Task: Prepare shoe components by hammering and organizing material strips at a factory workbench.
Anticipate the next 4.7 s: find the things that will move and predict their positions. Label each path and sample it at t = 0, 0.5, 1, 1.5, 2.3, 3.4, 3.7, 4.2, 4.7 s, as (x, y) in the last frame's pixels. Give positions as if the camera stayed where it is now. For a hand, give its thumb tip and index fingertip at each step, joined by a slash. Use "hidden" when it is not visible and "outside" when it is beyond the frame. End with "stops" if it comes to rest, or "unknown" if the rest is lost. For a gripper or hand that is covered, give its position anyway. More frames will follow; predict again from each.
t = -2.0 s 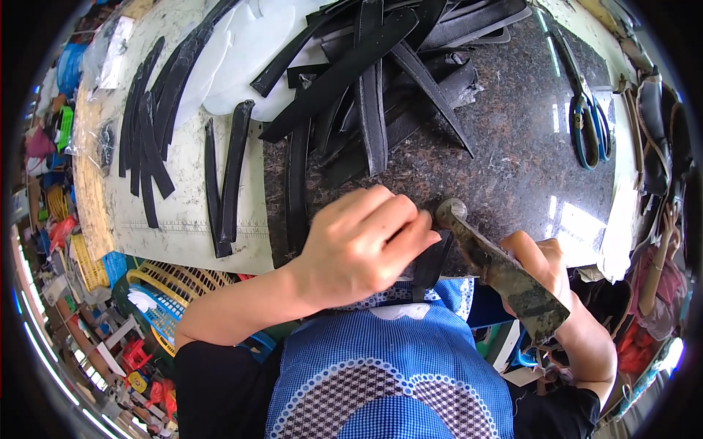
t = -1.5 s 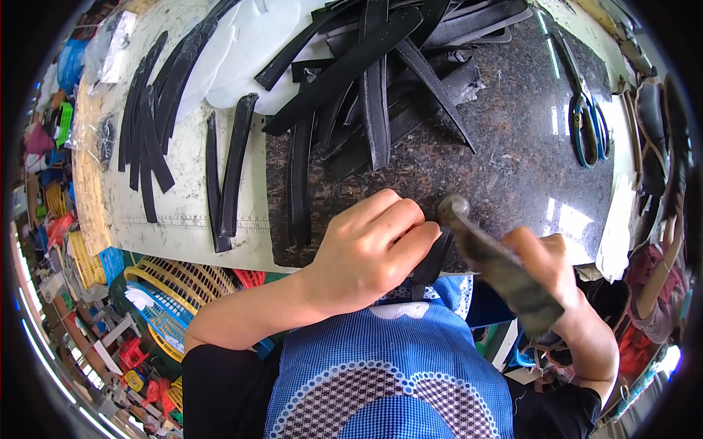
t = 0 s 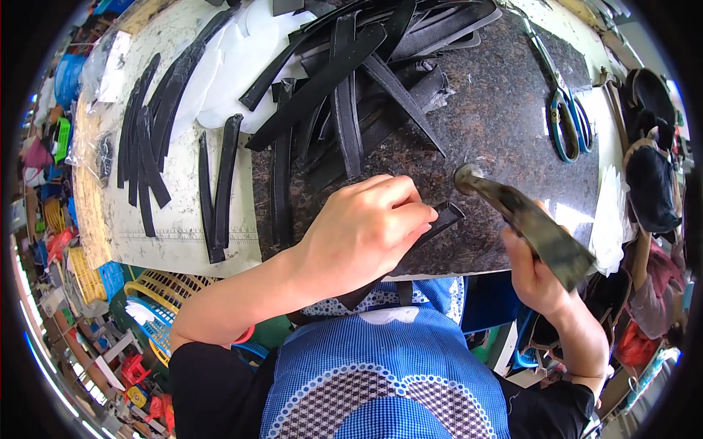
metal hammer with wooden handle: (527, 223) (536, 190) (525, 202) (497, 230) (446, 250) (456, 196) (488, 67) (450, 3) (356, 148)
black leather strip: (423, 233) (438, 206) (429, 210) (408, 226) (390, 237) (374, 244) (382, 110) (325, 86) (325, 86)
black leather strip: (148, 159) (148, 159) (148, 159) (148, 159) (148, 159) (148, 159) (148, 159) (156, 159) (190, 244)
left hand: (419, 228)/(423, 218) (426, 214)/(443, 192) (401, 236)/(415, 212) (376, 252)/(388, 229) (356, 271)/(353, 257) (362, 284)/(370, 262) (322, 264)/(317, 247) (167, 158)/(146, 148) (213, 243)/(215, 213)
right hand: (496, 256)/(501, 243) (514, 222)/(514, 215) (490, 234)/(495, 225) (467, 255)/(471, 244) (432, 267)/(438, 262) (435, 228)/(438, 207) (448, 137)/(462, 125) (431, 60)/(440, 64) (330, 254)/(362, 196)

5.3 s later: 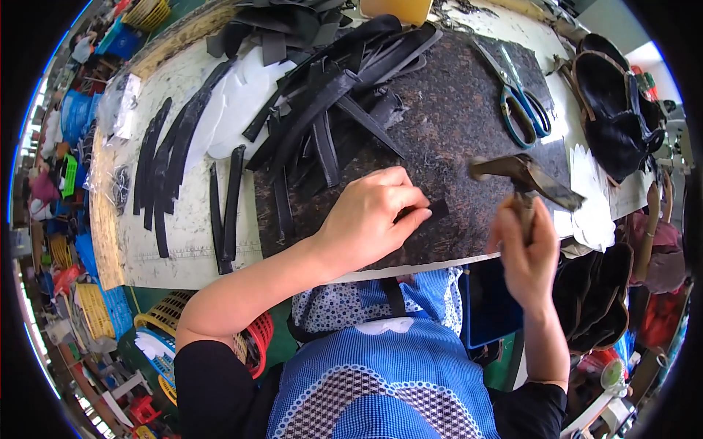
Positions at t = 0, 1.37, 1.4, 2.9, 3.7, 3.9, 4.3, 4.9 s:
metal hammer with wooden handle: (525, 184) (525, 198) (506, 213) (448, 247) (439, 266) (419, 271) (410, 244) (445, 198)
black leather strip: (423, 212) (434, 209) (432, 215) (408, 224) (390, 238) (387, 239) (386, 240) (389, 297)
left hand: (424, 215)/(424, 206) (416, 221)/(421, 210) (417, 219)/(423, 206) (355, 260)/(359, 246) (347, 270)/(338, 264) (348, 276)/(340, 269) (359, 279)/(361, 265) (380, 260)/(384, 220)
right hand: (498, 221)/(498, 215) (501, 227)/(499, 218) (495, 233)/(493, 220) (438, 265)/(440, 262) (425, 279)/(416, 273) (408, 286)/(410, 273) (404, 260)/(399, 246) (421, 250)/(428, 241)

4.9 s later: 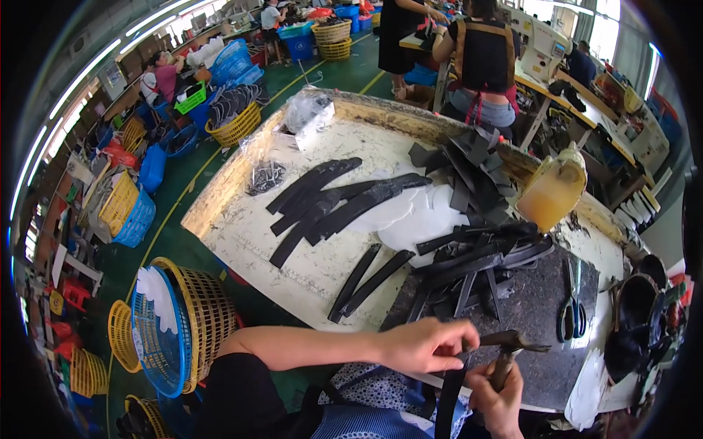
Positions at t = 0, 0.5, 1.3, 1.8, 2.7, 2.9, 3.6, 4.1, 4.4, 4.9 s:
metal hammer with wooden handle: (509, 349) (500, 383) (494, 388) (498, 383) (492, 384) (488, 387) (494, 387) (505, 388) (547, 354) (514, 365)
black leather strip: (450, 393) (452, 371) (453, 370) (453, 370) (453, 374) (452, 375) (445, 379) (448, 376) (469, 354) (467, 352)
left hand: (458, 368)/(472, 347) (465, 347)/(473, 338) (454, 353)/(464, 345) (450, 356)/(458, 345) (447, 357)/(454, 348) (449, 360)/(456, 352) (454, 359)/(463, 351) (453, 363)/(461, 355) (470, 349)/(475, 342) (466, 350)/(478, 341)
right hand: (480, 374)/(484, 371) (484, 397)/(484, 387) (490, 390)/(497, 384) (488, 391)/(491, 385) (484, 383)/(493, 376) (484, 385)/(492, 378) (491, 384)/(499, 376) (489, 388)/(496, 382) (514, 376)/(521, 361) (506, 375)/(511, 370)

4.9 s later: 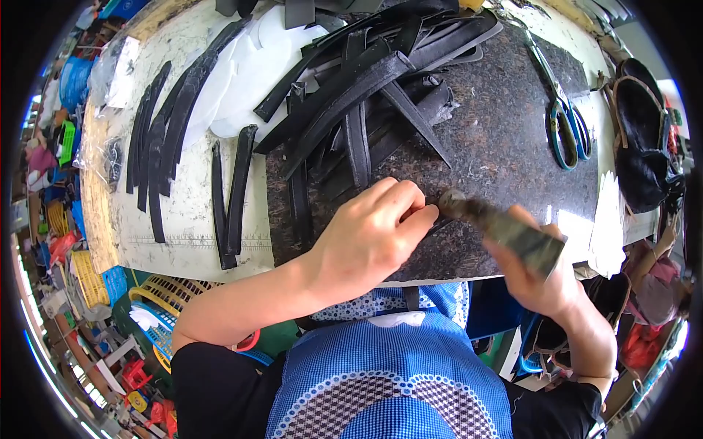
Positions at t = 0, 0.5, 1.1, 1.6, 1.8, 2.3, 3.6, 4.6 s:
metal hammer with wooden handle: (505, 230) (493, 259) (512, 210) (497, 219) (484, 222) (462, 236) (413, 277) (586, 185)
black leather strip: (423, 230) (423, 238) (428, 221) (410, 225) (402, 236) (388, 241) (373, 242) (389, 194)
left hand: (420, 225)/(431, 209) (416, 230)/(422, 220) (407, 225)/(421, 209) (385, 242)/(394, 226) (378, 249)/(388, 232) (361, 263)/(369, 244) (345, 280)/(340, 275) (398, 203)/(402, 196)
right hand: (497, 249)/(502, 242) (489, 257)/(496, 247) (492, 243)/(492, 229) (470, 248)/(471, 249) (467, 249)/(469, 241) (449, 261)/(451, 251) (414, 286)/(414, 275) (568, 199)/(551, 215)

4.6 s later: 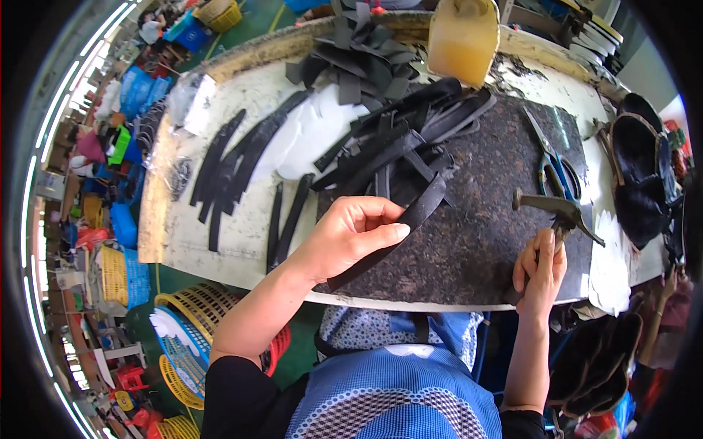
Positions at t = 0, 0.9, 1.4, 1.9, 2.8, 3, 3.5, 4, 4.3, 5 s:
metal hammer with wooden handle: (560, 216) (546, 214) (496, 235) stops
blue-handled scissors: (551, 161) (551, 161) (551, 161) (551, 169) (531, 201) (537, 210) (564, 149) (553, 149) stops
black leather strip: (401, 228) (370, 125) (364, 137) (402, 146) (424, 193) (420, 199) (413, 132) (398, 151) stops
black leather strip: (253, 151) (253, 151) (253, 151) (253, 151) (253, 151) (253, 151) (253, 151) (253, 151) (253, 151) (219, 180)
left hand: (406, 234)/(411, 231) (355, 153)/(367, 131) (367, 145)/(353, 143) (408, 136)/(400, 111) (462, 160)/(465, 182) (468, 168)/(469, 189) (418, 108)/(411, 94) (261, 189)/(264, 183) (224, 187)/(223, 183) (216, 171)/(236, 171)
right hand: (550, 233)/(538, 250) (528, 233)/(525, 239) (505, 263)/(517, 242) (561, 203)/(568, 183) (524, 221)/(551, 203) (526, 224)/(558, 217) (567, 167)/(578, 155) (588, 167)/(584, 171) (571, 179)/(573, 204) (457, 203)/(454, 175)

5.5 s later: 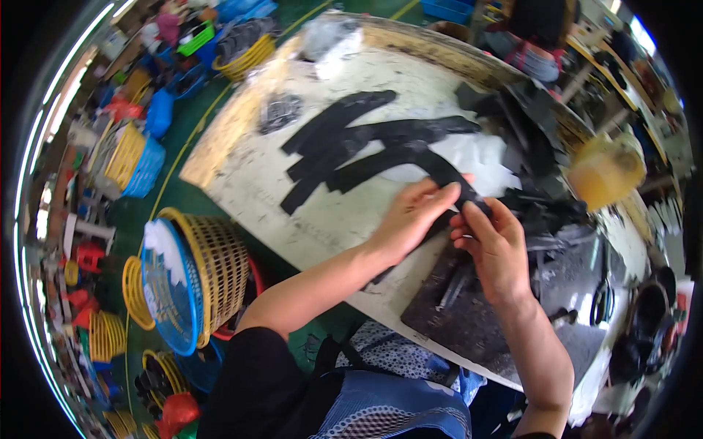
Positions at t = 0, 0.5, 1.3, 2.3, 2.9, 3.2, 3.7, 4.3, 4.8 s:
metal hammer with wooden handle: (562, 318) (562, 318) (556, 350) (554, 352) (550, 353) (555, 346) (534, 357) (522, 346) (503, 358)
black leather strip: (442, 172) (503, 343) (519, 325) (519, 326) (514, 332) (511, 329) (496, 333) (480, 334) (473, 335)
left hand: (448, 187)/(460, 176) (485, 347)/(497, 329) (508, 327)/(526, 318) (510, 323)/(525, 317) (497, 331)/(515, 323) (491, 332)/(507, 324) (476, 337)/(489, 326) (450, 336)/(465, 327) (435, 336)/(446, 326)
right hand: (472, 206)/(461, 207) (505, 355)/(508, 348) (537, 365)/(542, 358) (538, 365)/(540, 357) (532, 364)/(541, 358) (526, 366)/(538, 357) (512, 374)/(521, 366) (505, 362)/(507, 366) (483, 365)/(489, 363)

